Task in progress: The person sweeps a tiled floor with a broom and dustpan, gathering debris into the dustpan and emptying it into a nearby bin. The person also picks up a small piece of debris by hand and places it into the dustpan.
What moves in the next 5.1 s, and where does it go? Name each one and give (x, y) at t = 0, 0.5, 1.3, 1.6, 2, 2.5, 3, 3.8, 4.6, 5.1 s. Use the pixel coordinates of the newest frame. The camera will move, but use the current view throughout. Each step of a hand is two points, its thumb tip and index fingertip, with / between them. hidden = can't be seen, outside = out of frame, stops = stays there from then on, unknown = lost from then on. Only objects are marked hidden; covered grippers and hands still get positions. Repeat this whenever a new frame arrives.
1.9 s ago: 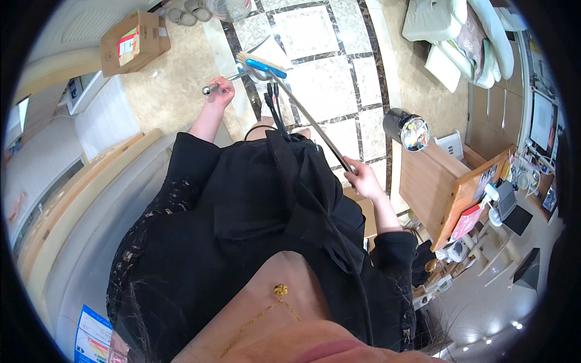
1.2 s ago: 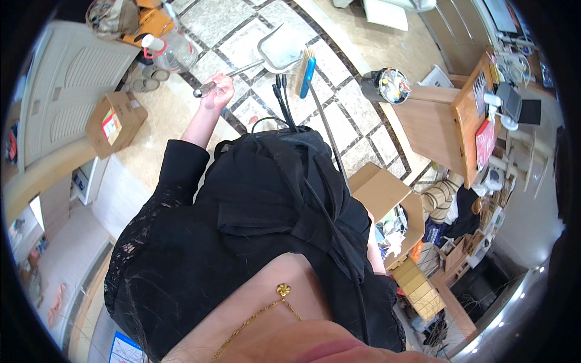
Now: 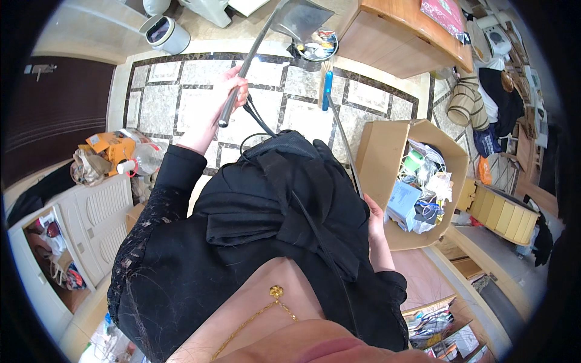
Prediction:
broom with blue head and metal handle: (330, 102) (332, 101) (335, 98) (334, 98) (331, 103) (324, 100) (289, 79) (219, 55) (227, 30) (203, 51)
long-handled metal dustpan: (296, 19) (319, 11) (325, 8) (321, 6) (313, 10) (296, 2) (209, 25) (197, 72) stops
left hand: (245, 81)/(249, 68) (258, 86)/(257, 65) (282, 73)/(280, 54) (284, 70)/(279, 52) (273, 46)/(275, 41) (203, 43)/(216, 37) (151, 63)/(160, 56) (167, 90)/(166, 90) (174, 91)/(178, 89) (175, 90)/(174, 88)
right hand: (363, 206)/(366, 193) (356, 197)/(359, 186) (360, 185)/(363, 173) (357, 181)/(361, 171) (354, 177)/(357, 167) (352, 168)/(354, 159) (317, 129)/(320, 123) (237, 78)/(244, 78) (238, 52)/(244, 48) (237, 64)/(244, 64)

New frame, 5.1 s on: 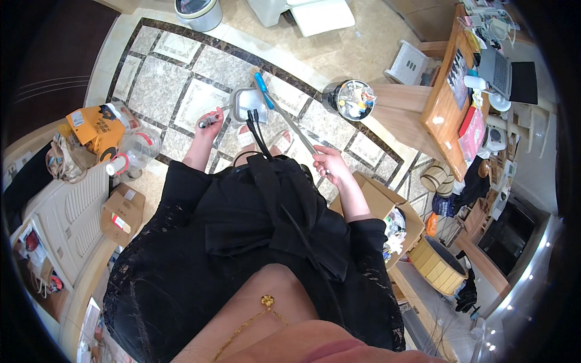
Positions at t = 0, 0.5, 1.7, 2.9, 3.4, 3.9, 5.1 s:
broom with blue head and metal handle: (272, 101) (263, 102) (264, 97) (265, 93) (262, 91) (264, 91) (268, 96)
left hand: (209, 114)/(208, 112) (214, 96)/(216, 95) (214, 117)/(212, 121) (217, 121)/(216, 123) (220, 115)/(218, 118) (215, 121)/(213, 122) (216, 110)/(207, 122)
right hand: (315, 157)/(314, 148) (309, 145)/(308, 138) (311, 144)/(310, 137) (317, 141)/(315, 134) (314, 137)/(312, 131) (313, 137)/(312, 131) (312, 143)/(309, 135)

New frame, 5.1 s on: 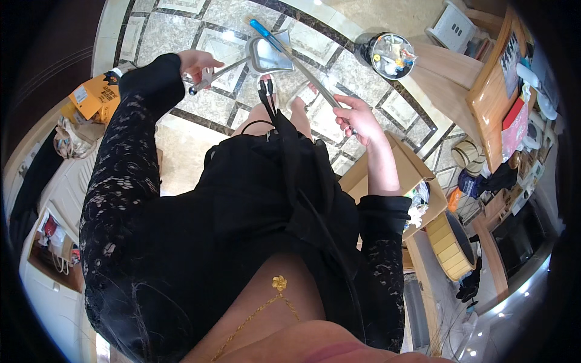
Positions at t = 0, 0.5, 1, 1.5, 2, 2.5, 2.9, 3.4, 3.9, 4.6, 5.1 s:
broom with blue head and metal handle: (281, 49) (277, 43) (275, 43) (272, 41) (269, 45) (274, 44) (273, 43) (276, 40) (272, 40) (284, 48) (320, 65)
left hand: (222, 65)/(214, 78) (223, 72)/(222, 77) (224, 65)/(213, 75) (225, 70)/(222, 75) (224, 63)/(214, 75) (226, 63)/(224, 65) (221, 69)/(216, 67) (224, 55)/(223, 67) (230, 63)/(226, 67) (230, 63)/(227, 63) (223, 68)/(222, 74)
right hand: (336, 111)/(334, 99) (340, 105)/(338, 93) (338, 103)/(337, 91) (338, 101)/(337, 90) (333, 105)/(333, 93) (334, 103)/(333, 91) (333, 100)/(332, 90) (335, 100)/(334, 89) (336, 95)/(336, 85) (336, 112)/(335, 101) (360, 169)/(362, 153)

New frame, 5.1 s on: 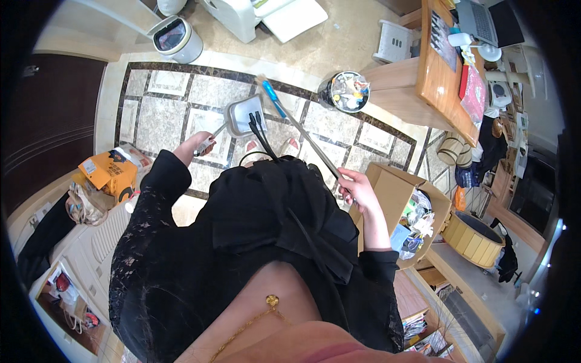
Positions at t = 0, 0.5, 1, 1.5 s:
broom with blue head and metal handle: (284, 111) (332, 90) (363, 43) (388, 1)
long-handled metal dustpan: (243, 117) (236, 105) (246, 88) (255, 55)
left hand: (214, 136)/(214, 141) (213, 127)/(219, 130) (200, 126)/(207, 128) (231, 43)/(233, 50)
right hand: (340, 180)/(338, 170) (365, 158)/(366, 150) (391, 84)/(389, 82) (407, 19)/(401, 18)

